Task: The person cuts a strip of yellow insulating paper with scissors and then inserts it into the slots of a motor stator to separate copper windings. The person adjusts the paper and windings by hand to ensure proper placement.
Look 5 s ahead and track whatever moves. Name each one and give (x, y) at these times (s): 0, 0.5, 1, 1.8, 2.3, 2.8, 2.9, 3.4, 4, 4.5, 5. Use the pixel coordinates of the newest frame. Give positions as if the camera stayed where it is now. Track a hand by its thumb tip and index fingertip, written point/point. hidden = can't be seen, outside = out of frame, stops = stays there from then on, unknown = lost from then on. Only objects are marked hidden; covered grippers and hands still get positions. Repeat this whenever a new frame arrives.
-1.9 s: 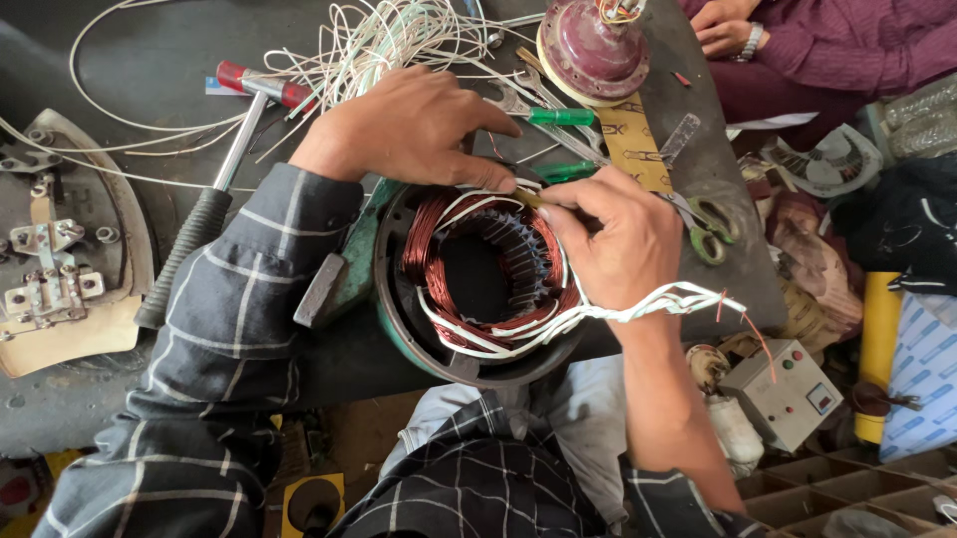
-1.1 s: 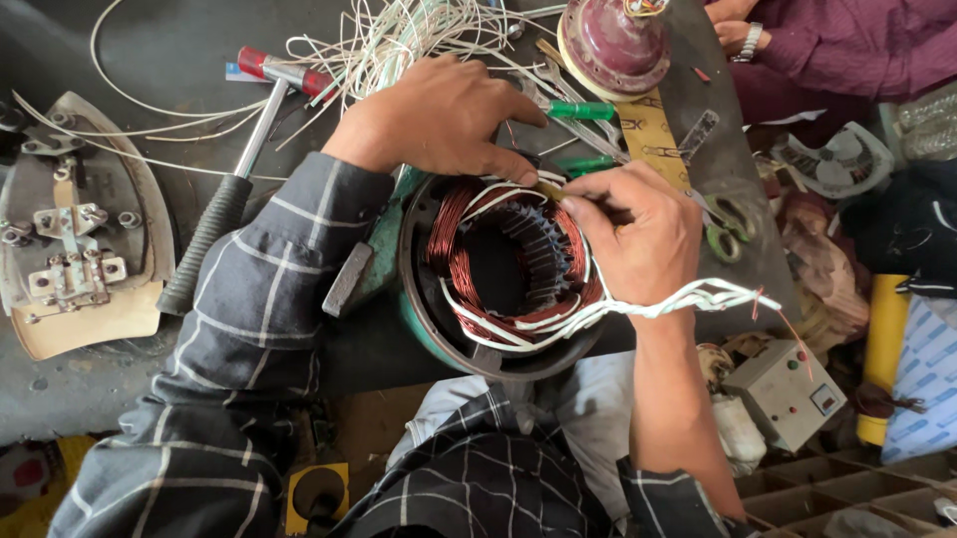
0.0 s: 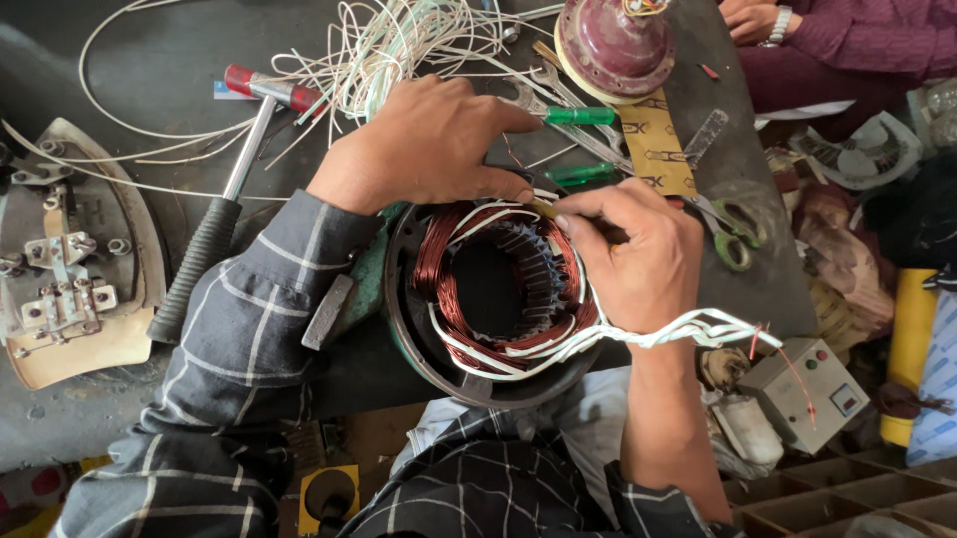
small yellow insulating paper piece: (546, 209) (551, 213) (550, 212) (548, 210) (555, 209) (553, 202) (552, 198) (552, 194) (554, 194) (553, 191) (559, 198)
left hand: (525, 201)/(528, 120) (514, 200)/(533, 118) (516, 198)/(541, 106) (513, 200)/(536, 108) (542, 205)/(540, 94) (539, 198)/(538, 92) (538, 197)/(536, 91) (541, 184)/(568, 74) (519, 202)/(588, 123) (537, 190)/(576, 135) (543, 178)/(566, 148)
right hand: (565, 219)/(569, 202) (576, 233)/(575, 211) (587, 245)/(585, 218) (587, 240)/(576, 213) (580, 229)/(568, 203) (574, 224)/(557, 192) (572, 220)/(561, 188) (572, 214)/(567, 191) (573, 213)/(575, 188) (565, 212)/(567, 179) (576, 223)/(566, 183)

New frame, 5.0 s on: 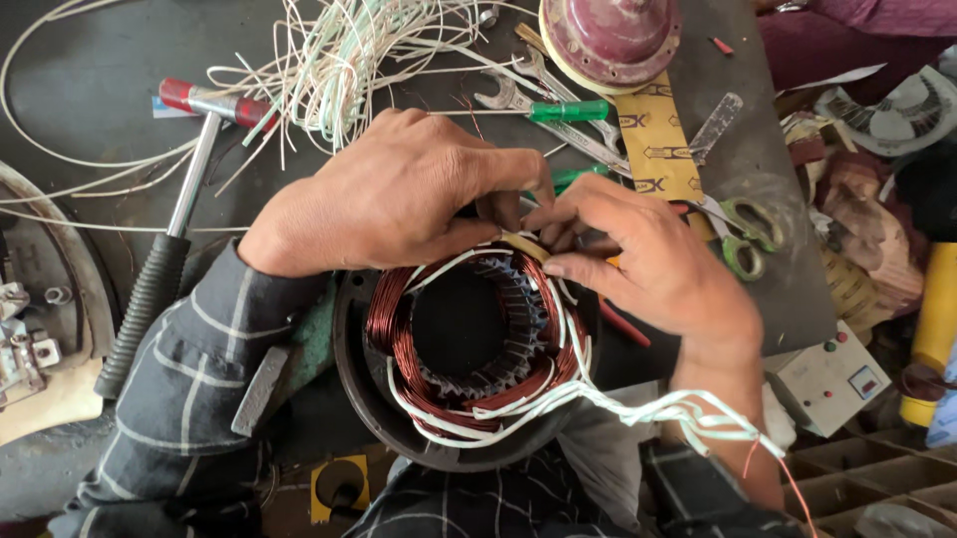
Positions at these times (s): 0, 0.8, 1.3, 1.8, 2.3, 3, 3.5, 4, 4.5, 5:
small yellow insulating paper piece: (523, 247) (526, 247) (513, 239) (518, 241) (513, 240) (499, 237) (492, 233) (503, 237) (519, 241) (519, 241)
left hand: (502, 228)/(525, 196) (502, 247)/(525, 200) (492, 241)/(539, 130) (483, 245)/(529, 139) (476, 243)/(535, 129) (466, 246)/(535, 127) (473, 243)/(542, 126) (480, 248)/(541, 126) (486, 253)/(541, 137) (453, 264)/(518, 130)
right hand: (548, 269)/(536, 222) (560, 280)/(561, 220) (557, 284)/(553, 252) (559, 283)/(550, 247) (552, 280)/(555, 257) (526, 274)/(525, 257) (523, 277)/(508, 260) (552, 275)/(527, 252) (700, 319)/(678, 269) (710, 317)/(662, 278)

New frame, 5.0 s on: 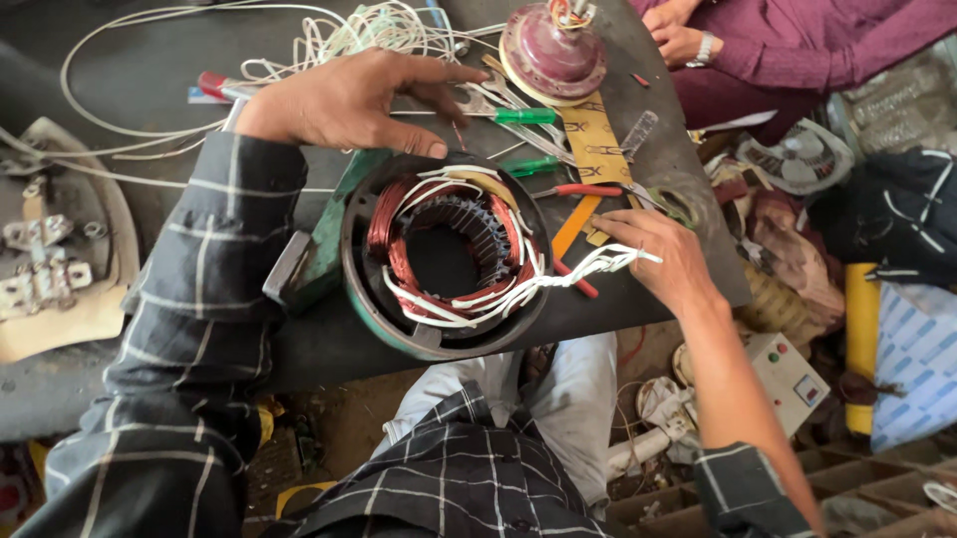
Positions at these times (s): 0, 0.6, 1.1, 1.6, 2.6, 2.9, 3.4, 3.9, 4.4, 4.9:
motor stator with copper windings in green housing: (446, 253) (446, 253) (446, 253) (446, 253) (446, 253) (445, 257) (426, 222) stops
small yellow insulating paper piece: (598, 232) (617, 164) (432, 141) (414, 177) (389, 235) (383, 227) (380, 179) (395, 171) hidden hidden
left hand: (439, 158)/(483, 69) (402, 174)/(417, 41) (399, 219)/(407, 46) (386, 210)/(401, 57) (247, 269)/(257, 205) (275, 240)/(295, 218) (268, 148)/(284, 142) (382, 192)/(295, 74) (383, 200)/(341, 87) (386, 188)/(352, 98)
right hand: (637, 251)/(597, 220) (608, 174)/(646, 125) (445, 136)/(440, 122) (429, 166)/(417, 157) (400, 213)/(386, 208) (400, 210)/(383, 202) (394, 176)/(390, 154) (414, 169)/(404, 152) (410, 169)/(399, 150) (417, 174)/(404, 162)

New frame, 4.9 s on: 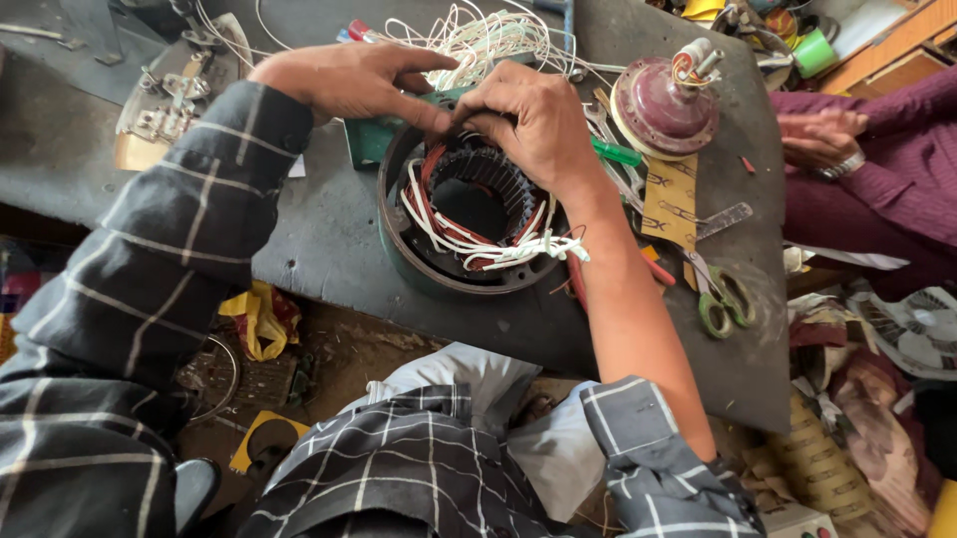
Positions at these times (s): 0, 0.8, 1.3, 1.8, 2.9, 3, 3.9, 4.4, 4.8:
small yellow insulating paper piece: hidden hidden (467, 123) hidden hidden hidden (456, 127) (443, 119) (442, 115)
left hand: (440, 132)/(450, 58) (450, 125)/(450, 36) (458, 128)/(438, 53) (442, 138)/(447, 52) (445, 143)/(456, 67) (445, 146)/(458, 65) (441, 138)/(441, 61) stops

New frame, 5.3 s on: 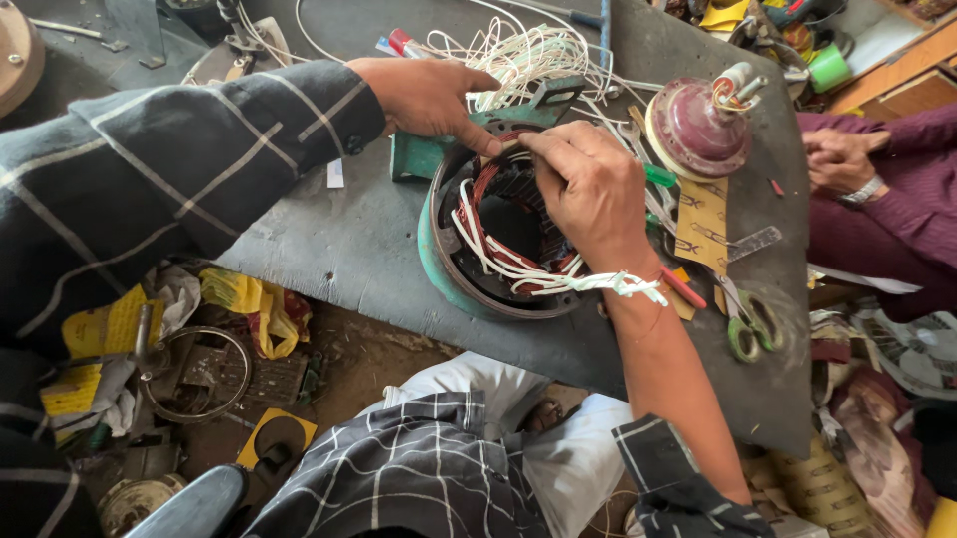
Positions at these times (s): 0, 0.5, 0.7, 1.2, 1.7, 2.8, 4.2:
small yellow insulating paper piece: (508, 149) (507, 147) (524, 146) (527, 143) (516, 135) (518, 148) (511, 144)
left hand: (498, 159)/(494, 82) (495, 159)/(494, 79) (487, 162)/(497, 83) (483, 165)/(530, 72) (486, 173)/(522, 90) (482, 164)/(521, 73) (483, 165)/(514, 75)
right hand: (535, 154)/(523, 134) (549, 162)/(516, 137) (557, 179)/(501, 139) (559, 173)/(504, 147) (506, 191)/(522, 133) (535, 160)/(540, 132) (535, 153)/(545, 139)

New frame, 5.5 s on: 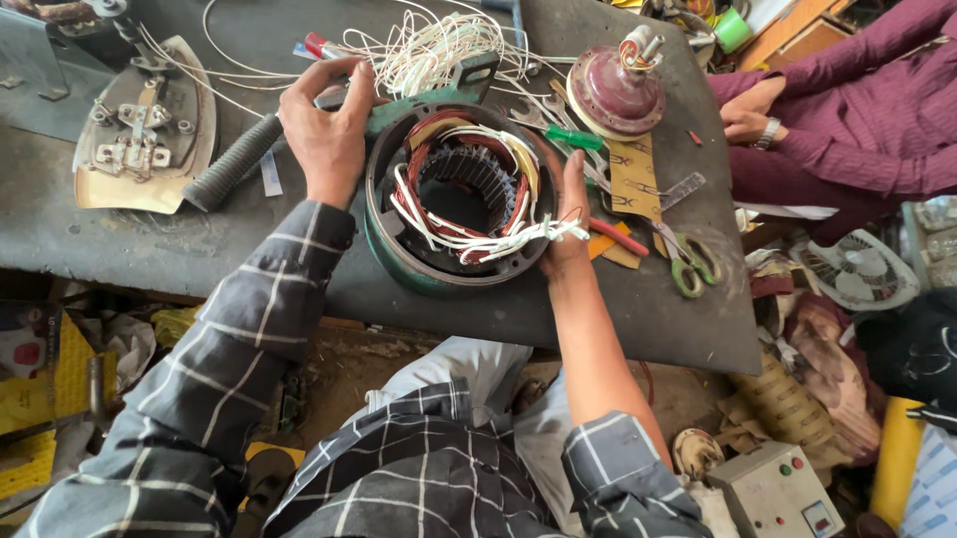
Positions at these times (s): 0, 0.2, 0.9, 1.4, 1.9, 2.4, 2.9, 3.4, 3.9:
small yellow insulating paper piece: (618, 250) (618, 250) (621, 246) (644, 246) (669, 246) (582, 99) (623, 163) (602, 107) (445, 114)
left hand: (365, 66)/(358, 62) (380, 49)/(383, 56) (439, 28)/(425, 31) (439, 40)/(444, 53) (435, 36)/(443, 54) (434, 13)/(447, 47) (471, 26)/(478, 71) (428, 100)/outside (405, 152)/(447, 32)
right hand: (581, 153)/(523, 133) (588, 167)/(541, 139) (629, 240)/(628, 229) (620, 248)/(616, 226) (657, 229)/(664, 221) (586, 108)/(577, 92) (596, 184)/(598, 165) (592, 97)/(605, 87) (442, 96)/(445, 74)

